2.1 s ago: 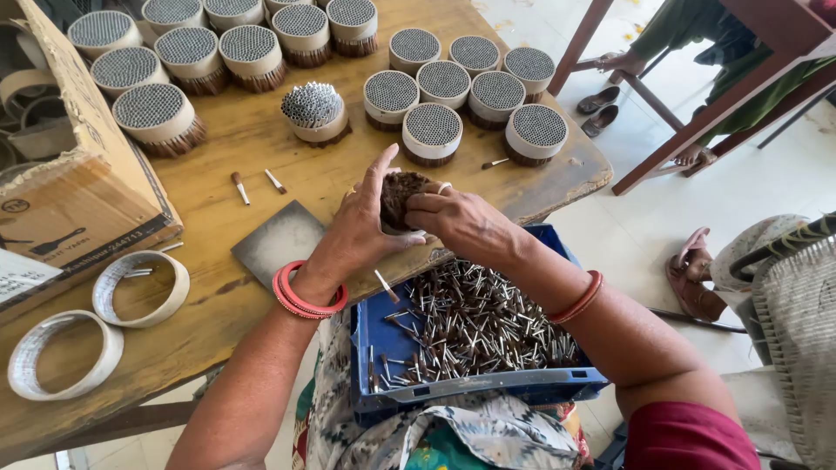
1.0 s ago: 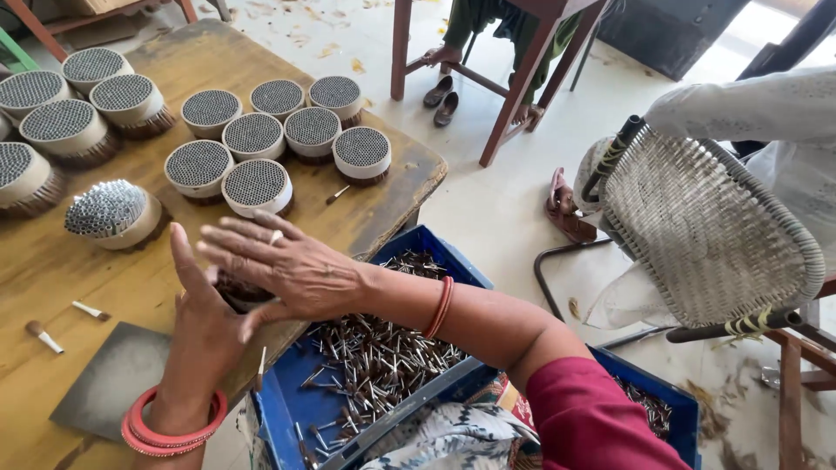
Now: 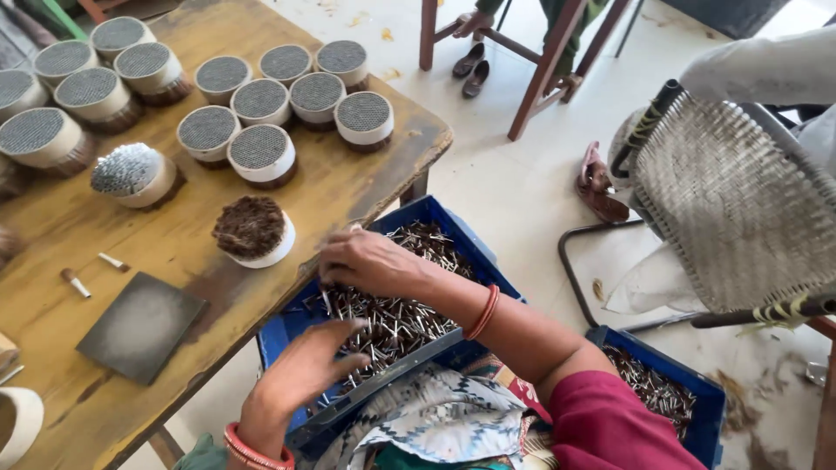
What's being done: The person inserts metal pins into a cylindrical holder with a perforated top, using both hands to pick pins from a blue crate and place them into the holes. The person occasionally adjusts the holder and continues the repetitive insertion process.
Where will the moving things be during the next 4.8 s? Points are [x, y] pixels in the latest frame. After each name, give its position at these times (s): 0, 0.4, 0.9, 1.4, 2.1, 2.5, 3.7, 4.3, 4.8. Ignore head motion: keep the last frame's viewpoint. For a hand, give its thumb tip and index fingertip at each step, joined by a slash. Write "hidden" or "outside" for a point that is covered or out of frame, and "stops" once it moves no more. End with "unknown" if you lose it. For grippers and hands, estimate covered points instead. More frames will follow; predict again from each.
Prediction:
bunch of metal pins with brown bristles: hidden hidden hidden hidden [368, 289] [353, 280] [357, 284] [337, 269] [351, 268]
left hand: [364, 355]/[361, 320] [364, 309]/[323, 277] [332, 284]/[299, 267] [397, 337]/[370, 300] [385, 311]/[382, 297] [369, 275]/[376, 273] [381, 288]/[369, 269] [355, 261]/[352, 255] [368, 265]/[368, 258]
right hand: [324, 276]/[325, 268] [378, 301]/[374, 297] [392, 266]/[387, 256] [375, 272]/[367, 262] [367, 291]/[363, 256] [387, 270]/[372, 260] [358, 291]/[346, 279] [356, 274]/[348, 267] [376, 255]/[367, 250]

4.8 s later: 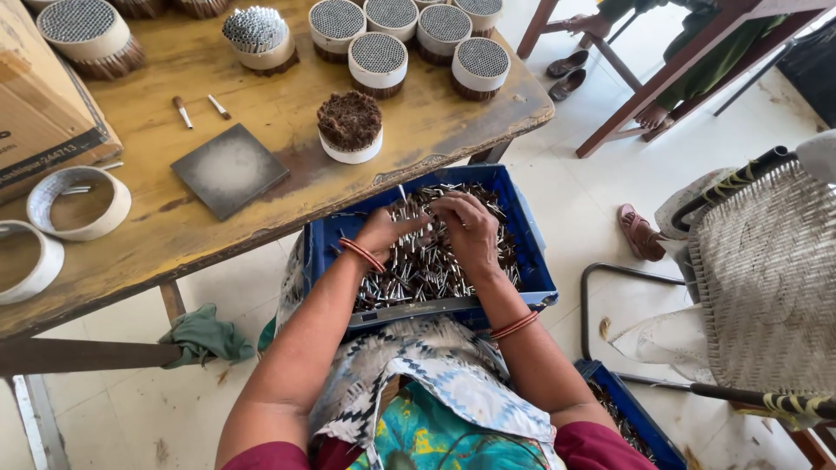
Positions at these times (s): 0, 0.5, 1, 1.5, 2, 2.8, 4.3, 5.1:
left hand: [425, 220]/[424, 214] [429, 238]/[423, 212] [417, 201]/[424, 209] [426, 241]/[414, 223] [432, 234]/[439, 220] [419, 207]/[429, 208] [425, 238]/[418, 220] [428, 230]/[432, 215]
right hand: [441, 210]/[435, 201] [415, 231]/[408, 205] [428, 227]/[422, 215] [425, 229]/[417, 219] [400, 255]/[402, 196] [441, 218]/[435, 206] [414, 233]/[409, 216] [405, 244]/[404, 195]

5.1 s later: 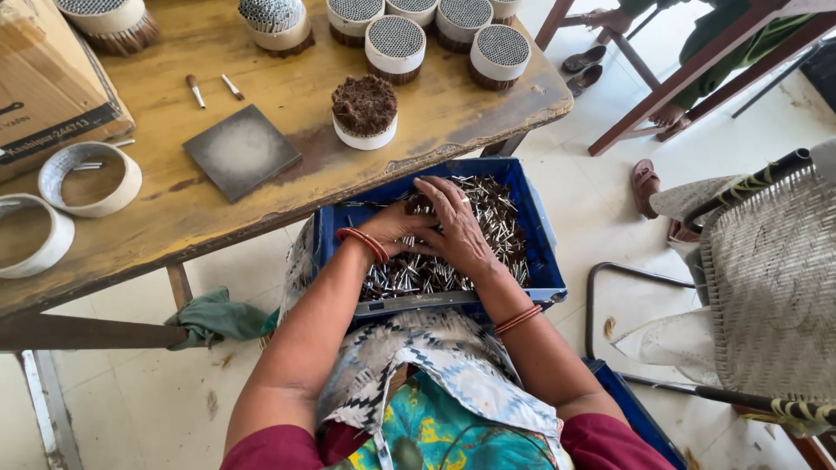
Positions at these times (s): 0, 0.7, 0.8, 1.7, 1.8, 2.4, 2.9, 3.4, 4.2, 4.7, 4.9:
left hand: [438, 218]/[442, 203] [436, 226]/[441, 213] [429, 216]/[432, 209] [433, 219]/[439, 201] [436, 218]/[440, 205] [437, 211]/[447, 201] [435, 230]/[443, 213] [434, 223]/[439, 203] [426, 213]/[430, 209] [430, 222]/[427, 211] [433, 233]/[429, 216]
right hand: [415, 231]/[417, 180] [416, 240]/[408, 190] [411, 237]/[409, 198] [431, 205]/[433, 176] [428, 211]/[421, 196] [443, 196]/[446, 171] [410, 247]/[408, 190] [402, 253]/[406, 186] [406, 243]/[399, 200] [423, 219]/[418, 207] [422, 218]/[414, 204]

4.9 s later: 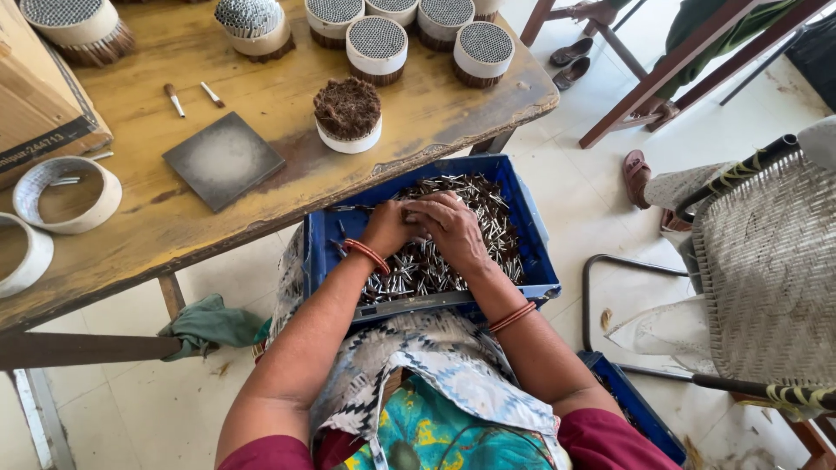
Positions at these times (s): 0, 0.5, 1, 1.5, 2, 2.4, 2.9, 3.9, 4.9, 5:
white ring holder filled with brown bristle pins: [347, 115] [347, 115] [347, 115] [347, 115] [347, 115] [347, 115] [361, 106] [372, 122] [369, 116] [367, 127]
bunch of metal pins with brown bristles: [411, 213] [408, 205] [412, 203] [422, 209] [427, 207] [455, 132] [423, 106] stops
left hand: [427, 232]/[423, 215] [418, 205]/[423, 200] [432, 211]/[430, 199] [430, 218]/[428, 179] [431, 227]/[432, 186] [456, 126]/[448, 121] [393, 143]/[345, 39] [397, 174]/[366, 62] [399, 164]/[333, 44] [399, 172]/[342, 46]
right hand: [416, 217]/[408, 204] [424, 213]/[423, 200] [433, 204]/[433, 183] [419, 227]/[422, 190] [434, 212]/[430, 202] [440, 203]/[438, 197] [430, 192]/[428, 187] [391, 154]/[379, 145] [363, 164]/[365, 52] [354, 178]/[362, 65]

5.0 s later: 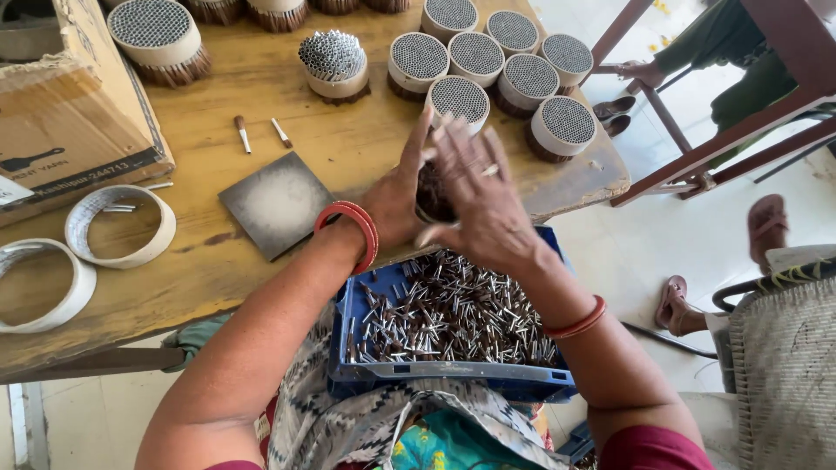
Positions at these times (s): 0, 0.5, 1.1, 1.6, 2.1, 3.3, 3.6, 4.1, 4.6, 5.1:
white ring holder filled with brown bristle pins: [436, 193] [432, 186] [428, 182] [424, 185] [425, 179] [433, 189] [433, 189] [433, 189] [433, 189] [432, 182]
bunch of metal pins with brown bristles: [496, 176] [496, 176] [496, 176] [496, 176] [496, 176] [491, 175] [461, 176] [442, 169] [512, 174] [498, 205]
left hand: [454, 232]/[418, 104] [441, 226]/[405, 111] [444, 222]/[395, 110] [442, 224]/[390, 110] [438, 223]/[396, 108] [449, 204]/[412, 110] [457, 210]/[449, 146] [435, 174]/[434, 160] [437, 180]/[442, 163] [445, 227]/[412, 118]
right hand: [415, 242]/[441, 130] [410, 247]/[419, 142] [419, 211]/[440, 123] [413, 230]/[431, 124] [421, 219]/[425, 202] [512, 182]/[510, 172] [478, 189]/[478, 177] [447, 182]/[446, 152] [511, 177]/[506, 164] [500, 204]/[492, 195]

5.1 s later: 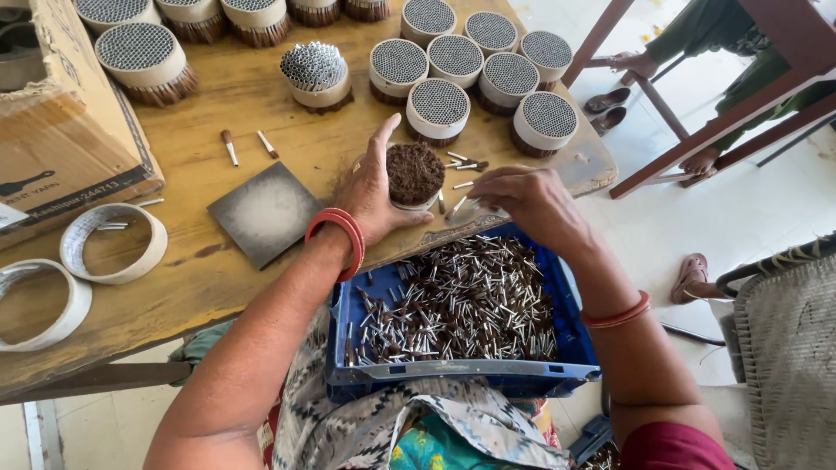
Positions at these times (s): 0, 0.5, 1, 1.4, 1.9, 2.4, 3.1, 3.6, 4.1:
white ring holder filled with brown bristle pins: [413, 178] [421, 186] [419, 188] [420, 186] [422, 185] [392, 159] [396, 170] [404, 177] [405, 181]
bunch of metal pins with brown bristles: [481, 198] [424, 205] hidden hidden hidden hidden hidden hidden hidden
left hand: [431, 223]/[391, 113] [434, 234]/[416, 121] [436, 240]/[409, 113] [442, 234]/[405, 108] [441, 228]/[392, 105] [422, 199]/[343, 100] [426, 216]/[361, 106] [431, 223]/[384, 108] [430, 227]/[383, 111]
right hand: [485, 198]/[476, 189] [450, 220]/[420, 206] [438, 208]/[425, 209] [454, 202]/[428, 191] [419, 207]/[443, 118] [406, 208]/[418, 111] [405, 193]/[411, 115] [423, 200]/[425, 189] [416, 203]/[409, 174]

